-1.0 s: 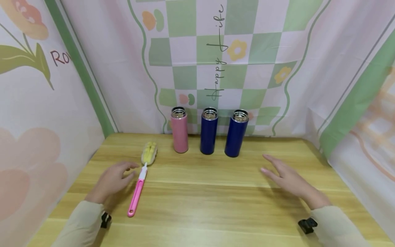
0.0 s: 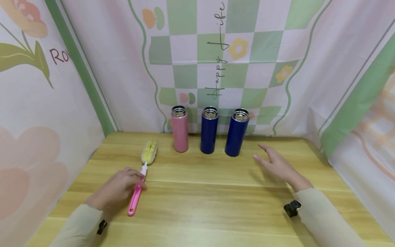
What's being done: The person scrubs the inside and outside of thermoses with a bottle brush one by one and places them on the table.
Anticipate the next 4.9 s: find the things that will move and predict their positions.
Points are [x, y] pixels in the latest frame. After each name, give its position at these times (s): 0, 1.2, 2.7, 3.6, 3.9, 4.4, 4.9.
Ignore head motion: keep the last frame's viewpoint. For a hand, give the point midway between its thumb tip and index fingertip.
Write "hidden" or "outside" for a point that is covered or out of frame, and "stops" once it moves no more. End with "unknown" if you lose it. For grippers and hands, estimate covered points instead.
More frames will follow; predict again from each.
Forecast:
pink-handled bottle brush with yellow sponge: [142, 176] [147, 171] [139, 154] [131, 148] [127, 145] [131, 144] [144, 144]
dark blue thermos: [237, 133] [237, 133] [240, 134] [245, 137] [246, 141] [248, 147] [249, 153]
left hand: [150, 187] [156, 187] [148, 156] [128, 140] [120, 138] [121, 137] [132, 137]
right hand: [265, 149] [248, 134] [246, 133] [252, 135] [253, 140] [254, 146] [257, 154]

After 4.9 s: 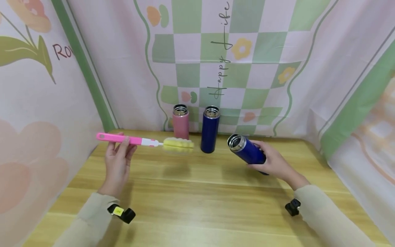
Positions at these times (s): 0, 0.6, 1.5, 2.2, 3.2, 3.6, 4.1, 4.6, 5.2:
pink-handled bottle brush with yellow sponge: [145, 141] [163, 143] [178, 143] [181, 143] [193, 148] [195, 149] [208, 156] [211, 157] [205, 154]
dark blue thermos: [249, 153] [248, 158] [246, 162] [247, 163] [243, 162] [241, 164] [231, 163] [237, 163] [240, 164]
left hand: [134, 134] [150, 136] [165, 134] [164, 133] [176, 137] [182, 138] [205, 148] [200, 147] [190, 143]
right hand: [257, 154] [256, 160] [253, 164] [253, 165] [249, 165] [248, 166] [240, 165] [245, 165] [248, 166]

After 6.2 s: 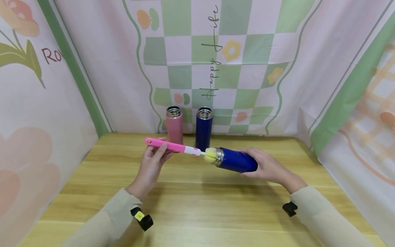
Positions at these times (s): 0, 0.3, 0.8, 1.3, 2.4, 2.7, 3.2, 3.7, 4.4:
pink-handled bottle brush with yellow sponge: [191, 150] [189, 150] [189, 149] [192, 150] [204, 156] [204, 156] [206, 155] [201, 153] [192, 151]
dark blue thermos: [238, 161] [239, 161] [238, 161] [237, 162] [227, 163] [228, 162] [232, 163] [234, 162] [239, 162]
left hand: [174, 141] [172, 140] [173, 139] [176, 140] [201, 149] [200, 148] [193, 143] [186, 142] [177, 140]
right hand: [247, 163] [247, 163] [246, 163] [244, 164] [235, 165] [236, 164] [240, 164] [242, 165] [246, 164]

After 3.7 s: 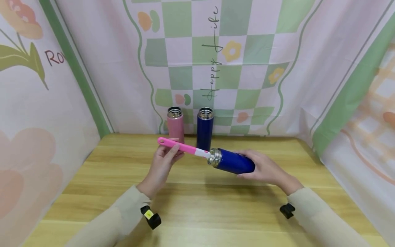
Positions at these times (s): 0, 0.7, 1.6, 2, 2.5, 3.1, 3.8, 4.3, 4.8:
pink-handled bottle brush with yellow sponge: [202, 153] [193, 151] [169, 141] [173, 144] [186, 146] [187, 141] [186, 146] [185, 150] [186, 153]
dark blue thermos: [236, 163] [240, 162] [251, 162] [250, 162] [245, 163] [244, 164] [245, 161] stops
left hand: [187, 142] [178, 141] [152, 135] [154, 135] [166, 136] [170, 135] [171, 138] stops
right hand: [244, 165] [247, 164] [259, 163] [258, 164] [254, 165] [253, 165] [255, 163] stops

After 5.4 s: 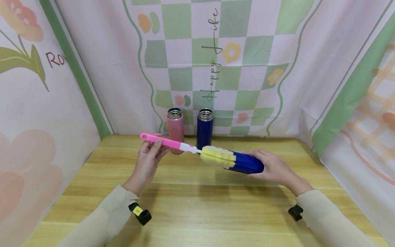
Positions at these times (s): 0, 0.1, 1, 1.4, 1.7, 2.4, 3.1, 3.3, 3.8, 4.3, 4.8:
right hand: [254, 165] [253, 165] [251, 166] [253, 163] [253, 162] [254, 161] [253, 160] [252, 158] [253, 154] [255, 152] [255, 150]

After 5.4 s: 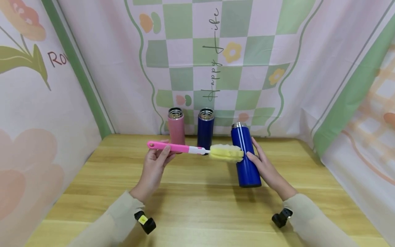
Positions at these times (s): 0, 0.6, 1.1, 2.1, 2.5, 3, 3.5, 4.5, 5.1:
pink-handled bottle brush with yellow sponge: [195, 150] [199, 164] [197, 157] [185, 138] [186, 138] [190, 143] [195, 153] [200, 163] [195, 152]
left hand: [177, 144] [183, 152] [181, 146] [168, 134] [169, 135] [174, 139] [179, 146] [184, 151] [179, 144]
right hand: [259, 144] [262, 143] [258, 147] [255, 150] [254, 152] [257, 149] [261, 145] [261, 146] [259, 148]

